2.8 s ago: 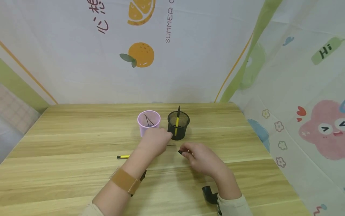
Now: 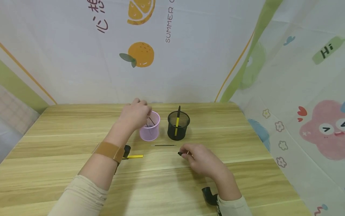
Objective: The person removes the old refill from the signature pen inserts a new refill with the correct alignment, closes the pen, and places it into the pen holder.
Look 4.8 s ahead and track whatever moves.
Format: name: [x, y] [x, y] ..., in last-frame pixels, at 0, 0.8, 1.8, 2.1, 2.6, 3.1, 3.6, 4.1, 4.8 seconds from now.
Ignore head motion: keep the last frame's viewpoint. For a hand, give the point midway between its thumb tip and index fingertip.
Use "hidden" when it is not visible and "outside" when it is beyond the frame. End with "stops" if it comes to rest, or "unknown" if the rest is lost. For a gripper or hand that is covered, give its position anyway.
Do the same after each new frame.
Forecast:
thin black pen refill: [151, 121] hidden [168, 146] [168, 151] [168, 149] [170, 151] [169, 153] [168, 152] [168, 150]
left hand: [146, 116] [167, 114] [162, 147] [162, 151] [163, 150] [165, 153] [168, 153] [170, 151] [162, 146]
right hand: [179, 156] [178, 155] [178, 150] [175, 151] [173, 152] [172, 153] [171, 154] [169, 154] [173, 154]

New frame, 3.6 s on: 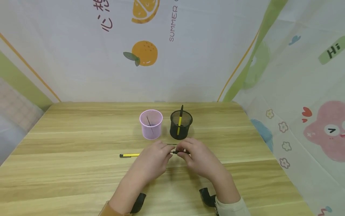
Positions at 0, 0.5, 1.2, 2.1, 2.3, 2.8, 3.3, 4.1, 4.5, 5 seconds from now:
yellow pen barrel: [132, 155] [132, 155] [132, 155] [140, 155] [140, 157] [147, 148] [153, 149] [159, 153] [165, 152] [169, 153]
thin black pen refill: [171, 152] [171, 151] [170, 149] [175, 145] [175, 144] [172, 149] [171, 150] [169, 151] hidden hidden
left hand: [170, 152] [172, 150] [165, 145] [136, 158] [136, 158] [145, 150] [151, 150] [158, 153] [163, 154] [164, 155]
right hand: [174, 153] [172, 153] [175, 153] [182, 151] [182, 152] [181, 152] [181, 153] [175, 153] stops

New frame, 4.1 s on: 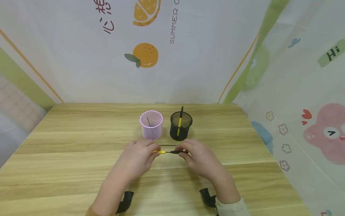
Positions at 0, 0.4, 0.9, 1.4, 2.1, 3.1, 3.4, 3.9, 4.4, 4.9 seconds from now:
yellow pen barrel: [156, 152] [161, 152] [164, 153] [168, 153] [159, 150] stops
left hand: [157, 154] [162, 154] [163, 155] [165, 155] [159, 153] [160, 152] [156, 151] stops
right hand: [174, 154] [174, 154] [175, 155] [176, 151] [179, 153] [182, 152] [182, 151] [180, 149] [183, 150] [181, 147]

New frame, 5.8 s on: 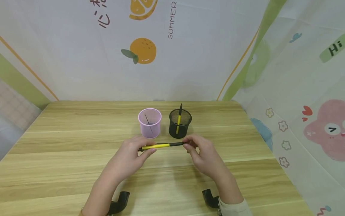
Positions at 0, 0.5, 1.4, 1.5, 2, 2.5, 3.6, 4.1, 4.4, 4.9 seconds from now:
black pen grip section: [177, 144] [176, 144] [178, 142] [178, 142] [179, 142] [179, 142] [182, 143] [183, 145] [188, 135] [202, 108]
yellow pen barrel: [155, 146] [155, 145] [156, 145] [156, 145] [157, 145] [157, 143] [162, 144] [162, 144] [167, 137] [188, 114]
left hand: [153, 149] [152, 148] [153, 148] [153, 147] [151, 147] [150, 145] [151, 143] [149, 143] [153, 140] [147, 141]
right hand: [180, 145] [180, 145] [179, 143] [181, 143] [182, 143] [181, 144] [187, 146] [188, 147] [192, 136] [206, 107]

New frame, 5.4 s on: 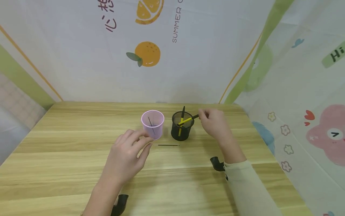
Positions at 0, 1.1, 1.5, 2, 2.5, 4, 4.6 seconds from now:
black pen grip section: [196, 116] [192, 123] stops
yellow pen barrel: [184, 122] [181, 128] stops
yellow and black pen: [182, 121] [182, 121] [183, 121] [182, 119] [182, 107] [163, 137] [165, 140]
left hand: [148, 143] [150, 143] [150, 144] [151, 144] [148, 134] [145, 137] [147, 140]
right hand: [197, 115] [183, 106] [179, 111] [178, 106] [186, 96] [178, 136] [183, 144]

